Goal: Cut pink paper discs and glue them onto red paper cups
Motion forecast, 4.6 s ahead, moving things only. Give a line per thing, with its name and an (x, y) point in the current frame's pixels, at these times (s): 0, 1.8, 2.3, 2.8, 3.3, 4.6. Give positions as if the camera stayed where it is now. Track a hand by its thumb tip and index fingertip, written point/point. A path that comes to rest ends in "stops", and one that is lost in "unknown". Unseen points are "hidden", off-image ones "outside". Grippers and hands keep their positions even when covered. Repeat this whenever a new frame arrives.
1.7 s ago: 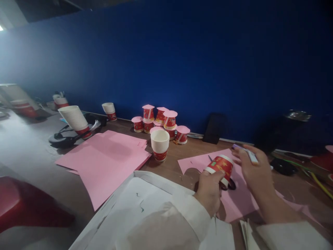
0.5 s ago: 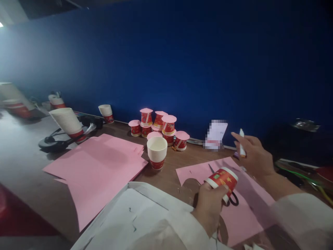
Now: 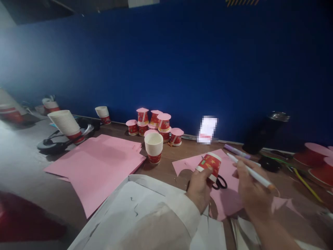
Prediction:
red patterned paper cup: (210, 165) (220, 168) (212, 164) (215, 165) stops
white marker with orange end: (252, 174) (243, 174) (253, 181) (251, 183) stops
left hand: (215, 167)/(210, 166) (238, 178)/(229, 173) (223, 168)/(217, 172) (224, 170)/(220, 172) stops
right hand: (239, 161)/(235, 157) (229, 164)/(218, 161) (241, 170)/(239, 160) (236, 173)/(234, 167) (235, 172)/(233, 167) (234, 173)/(230, 170)

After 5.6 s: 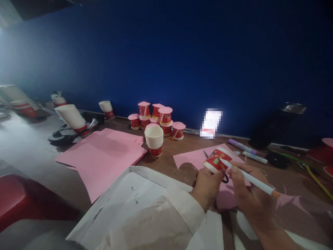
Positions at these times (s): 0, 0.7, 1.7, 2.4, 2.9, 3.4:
white marker with orange end: (250, 178) (249, 178) (250, 177) (248, 172) (247, 169) (255, 175)
left hand: (229, 169)/(224, 171) (228, 166)/(223, 168) (226, 165)/(221, 166) (240, 172)/(233, 169) (220, 159)/(218, 160) (219, 159)/(216, 163)
right hand: (233, 166)/(230, 164) (232, 167)/(230, 164) (234, 166)/(231, 164) (231, 159)/(224, 155) (240, 157)/(235, 152) (238, 165)/(236, 161)

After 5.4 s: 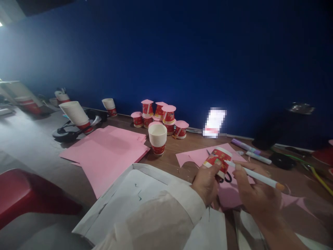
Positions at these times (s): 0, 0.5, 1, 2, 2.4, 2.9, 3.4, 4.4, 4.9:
red patterned paper cup: (219, 161) (219, 162) (219, 161) (219, 161) (219, 162) (218, 161) (218, 161) (235, 167) (238, 168)
white marker with orange end: hidden (256, 175) (257, 175) (258, 175) (258, 175) (258, 175) (262, 176) (267, 175) (269, 175)
left hand: (224, 159)/(221, 161) (226, 160)/(222, 162) (228, 162)/(224, 162) (225, 159)/(221, 160) (223, 158)/(220, 161) (222, 158)/(218, 160) (220, 157)/(217, 158) (257, 190)/(246, 175) (257, 189)/(247, 179)

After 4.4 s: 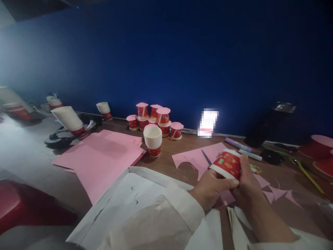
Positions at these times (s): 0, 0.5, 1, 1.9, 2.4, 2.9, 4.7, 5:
red patterned paper cup: (227, 165) (230, 165) (225, 158) (235, 161) (216, 153) stops
white marker with orange end: (257, 171) (259, 171) (241, 162) (250, 166) (257, 170) hidden hidden (250, 170)
left hand: (247, 185)/(237, 171) (247, 184)/(239, 176) (243, 174)/(235, 169) (236, 169)/(238, 170) (211, 155)/(214, 157) (214, 155)/(215, 157) (216, 157)/(218, 159) (214, 156)/(215, 157)
right hand: (241, 154)/(227, 155) (245, 153)/(234, 156) (243, 151)/(227, 151) (252, 152)/(232, 150) (247, 163)/(243, 152) unknown

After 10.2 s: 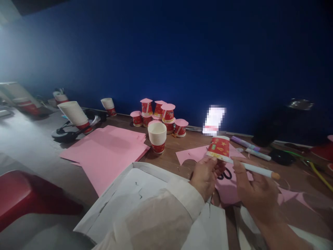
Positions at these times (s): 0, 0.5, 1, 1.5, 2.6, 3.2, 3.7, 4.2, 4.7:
red patterned paper cup: (219, 148) (220, 148) (221, 148) (221, 148) (221, 149) (222, 148) (239, 153) (233, 151) (222, 148)
white marker with orange end: (250, 167) (255, 166) (249, 167) (256, 167) (253, 169) (267, 172) (263, 167) (260, 163) (249, 170)
left hand: (221, 154)/(220, 157) (219, 154)/(220, 156) (221, 154)/(220, 158) (223, 154)/(220, 157) (221, 153)/(220, 157) (217, 153)/(220, 155) (227, 158)/(232, 163) (233, 159)/(230, 163) (225, 156)/(221, 160)
right hand: (233, 163)/(233, 162) (239, 162)/(237, 159) (235, 162)/(230, 158) (238, 162)/(236, 159) (237, 163)/(232, 159) (252, 160)/(248, 155) unknown

